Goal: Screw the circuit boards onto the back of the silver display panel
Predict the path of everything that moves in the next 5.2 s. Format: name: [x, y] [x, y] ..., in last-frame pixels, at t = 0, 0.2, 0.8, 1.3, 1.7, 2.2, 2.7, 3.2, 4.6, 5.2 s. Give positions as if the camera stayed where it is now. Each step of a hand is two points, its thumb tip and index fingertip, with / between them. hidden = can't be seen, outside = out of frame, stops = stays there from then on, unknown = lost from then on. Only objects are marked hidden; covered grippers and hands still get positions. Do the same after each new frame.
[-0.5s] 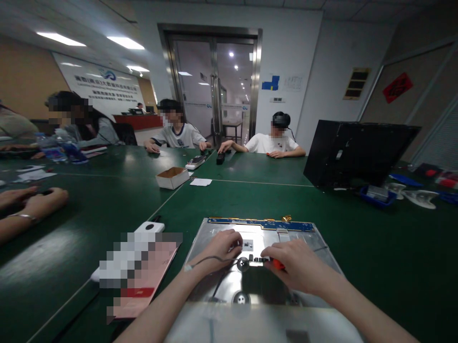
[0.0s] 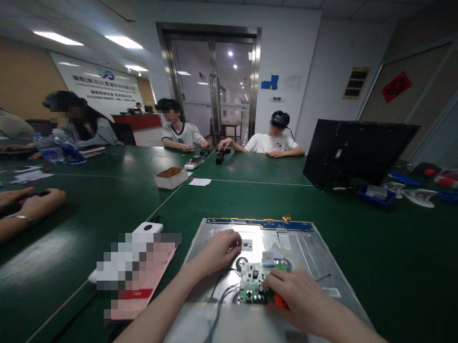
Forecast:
orange and black screwdriver: [280, 300] [311, 272] [318, 269] [296, 232] [291, 241] [291, 242] [291, 243] [290, 243] [275, 213] [261, 218]
green circuit board: [263, 284] [271, 277] stops
left hand: [239, 248]/[240, 249] [241, 248]/[241, 249] [246, 245]/[246, 245] [242, 242]/[244, 245] [250, 250]/[246, 251] [247, 251]/[246, 252] [249, 252]/[250, 257] [249, 257]/[252, 257] [248, 259]/[250, 260] [248, 260]/[250, 261]
right hand: [275, 306]/[269, 295] [300, 270]/[293, 262] [308, 265]/[300, 258] [300, 206]/[286, 223] [290, 215]/[280, 234] [289, 215]/[280, 233] [289, 215]/[279, 232] [289, 215]/[280, 231] [274, 210]/[275, 211] [256, 220]/[258, 200]

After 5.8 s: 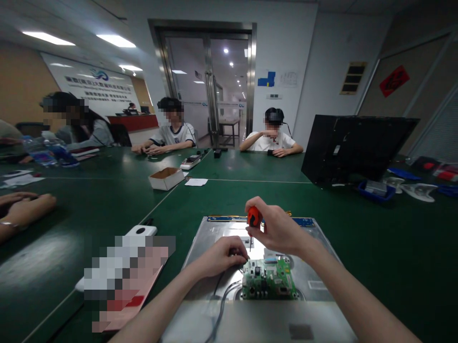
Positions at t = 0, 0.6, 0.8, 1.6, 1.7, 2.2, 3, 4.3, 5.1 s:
orange and black screwdriver: [253, 223] [252, 228] [252, 228] [250, 230] [250, 230] [250, 230] [248, 232] [251, 234] [252, 234]
right hand: [251, 231]/[247, 215] [250, 235]/[246, 220] [250, 236]/[245, 221] [249, 238]/[244, 223] [249, 238]/[244, 223] [249, 237]/[244, 222] [252, 240]/[239, 228] [246, 240]/[248, 235] [253, 239]/[246, 233]

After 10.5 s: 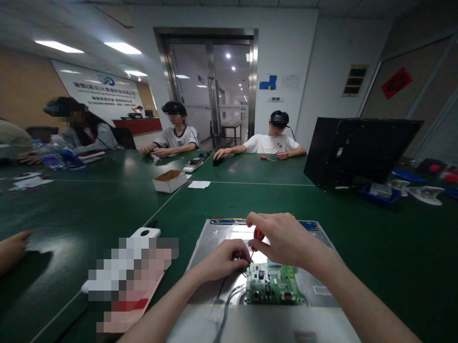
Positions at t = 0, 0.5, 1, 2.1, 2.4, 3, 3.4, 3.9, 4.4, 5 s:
right hand: [255, 240]/[250, 231] [259, 245]/[249, 235] [253, 246]/[252, 234] [257, 243]/[249, 233] [251, 239]/[253, 232] [260, 245]/[253, 238] [255, 239]/[256, 234] [256, 242]/[256, 239] [260, 243]/[250, 235] [257, 247]/[248, 236]

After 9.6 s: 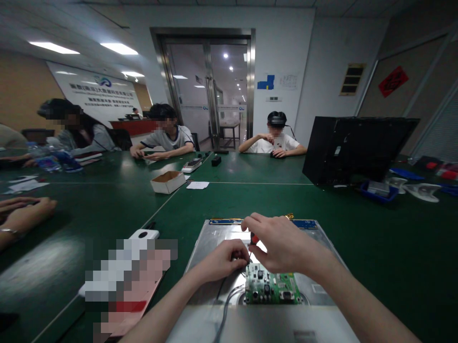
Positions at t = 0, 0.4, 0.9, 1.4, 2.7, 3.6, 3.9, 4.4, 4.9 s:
right hand: [255, 247]/[246, 236] [255, 245]/[244, 233] [253, 243]/[247, 234] [249, 240]/[252, 237] [251, 238]/[249, 231] [247, 245]/[240, 236] [247, 251]/[249, 251] [241, 238]/[237, 243] [247, 235]/[235, 230]

